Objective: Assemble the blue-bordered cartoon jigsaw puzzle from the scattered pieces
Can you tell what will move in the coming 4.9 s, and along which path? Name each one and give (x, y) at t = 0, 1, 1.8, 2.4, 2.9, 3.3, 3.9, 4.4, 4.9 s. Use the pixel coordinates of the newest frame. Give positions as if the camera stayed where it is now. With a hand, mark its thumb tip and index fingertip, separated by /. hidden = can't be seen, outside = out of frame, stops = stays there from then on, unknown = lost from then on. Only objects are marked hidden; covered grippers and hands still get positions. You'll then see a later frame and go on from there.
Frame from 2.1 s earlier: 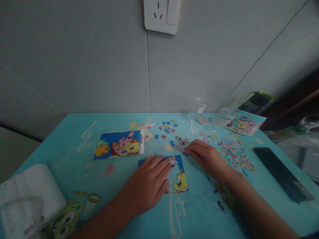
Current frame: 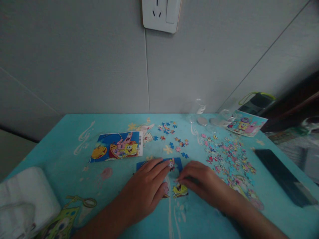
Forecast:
pink and blue puzzle piece: (177, 181) (181, 146) (191, 156) (190, 154) (184, 151) (183, 150) hidden hidden hidden
red patterned puzzle piece: (162, 138) (162, 138) (162, 138) (162, 138) (162, 138) (162, 138) (163, 139) (165, 137) (179, 173)
right hand: (182, 181)/(180, 181) (183, 146)/(183, 145) (194, 145)/(189, 142) (192, 154)/(191, 155) (187, 151)/(185, 152) (187, 151)/(184, 151) (164, 140)/(162, 137) (169, 142)/(164, 138) (181, 174)/(179, 177)

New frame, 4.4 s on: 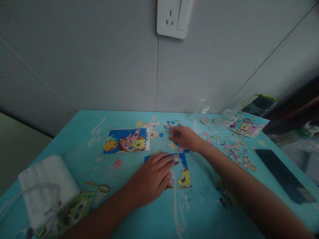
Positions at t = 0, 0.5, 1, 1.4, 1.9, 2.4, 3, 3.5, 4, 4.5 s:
red patterned puzzle piece: (170, 134) (184, 166) (185, 165) (182, 168) stops
right hand: (174, 138)/(170, 135) (185, 167)/(183, 170) (187, 166)/(184, 163) (184, 167)/(181, 166) (188, 166)/(184, 166) (185, 168)/(182, 170) (193, 159)/(189, 159) (192, 161)/(187, 161) (189, 164)/(184, 164) (188, 165)/(183, 166)

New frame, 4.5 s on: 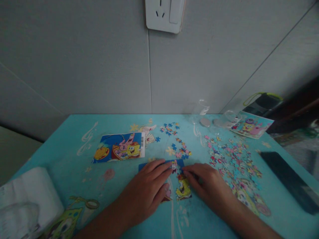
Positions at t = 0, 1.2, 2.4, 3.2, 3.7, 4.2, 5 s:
right hand: (186, 174)/(182, 174) (186, 175)/(180, 175) (184, 176)/(180, 177) (184, 177)/(179, 179) (184, 178)/(178, 175) (183, 179)/(177, 176) (182, 179)/(174, 173)

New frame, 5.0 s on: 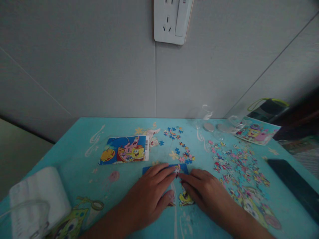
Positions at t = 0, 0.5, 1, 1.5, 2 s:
right hand: (185, 185)/(178, 177) (185, 184)/(177, 177) (188, 173)/(181, 170) (173, 138)/(175, 138) (175, 140)/(178, 140)

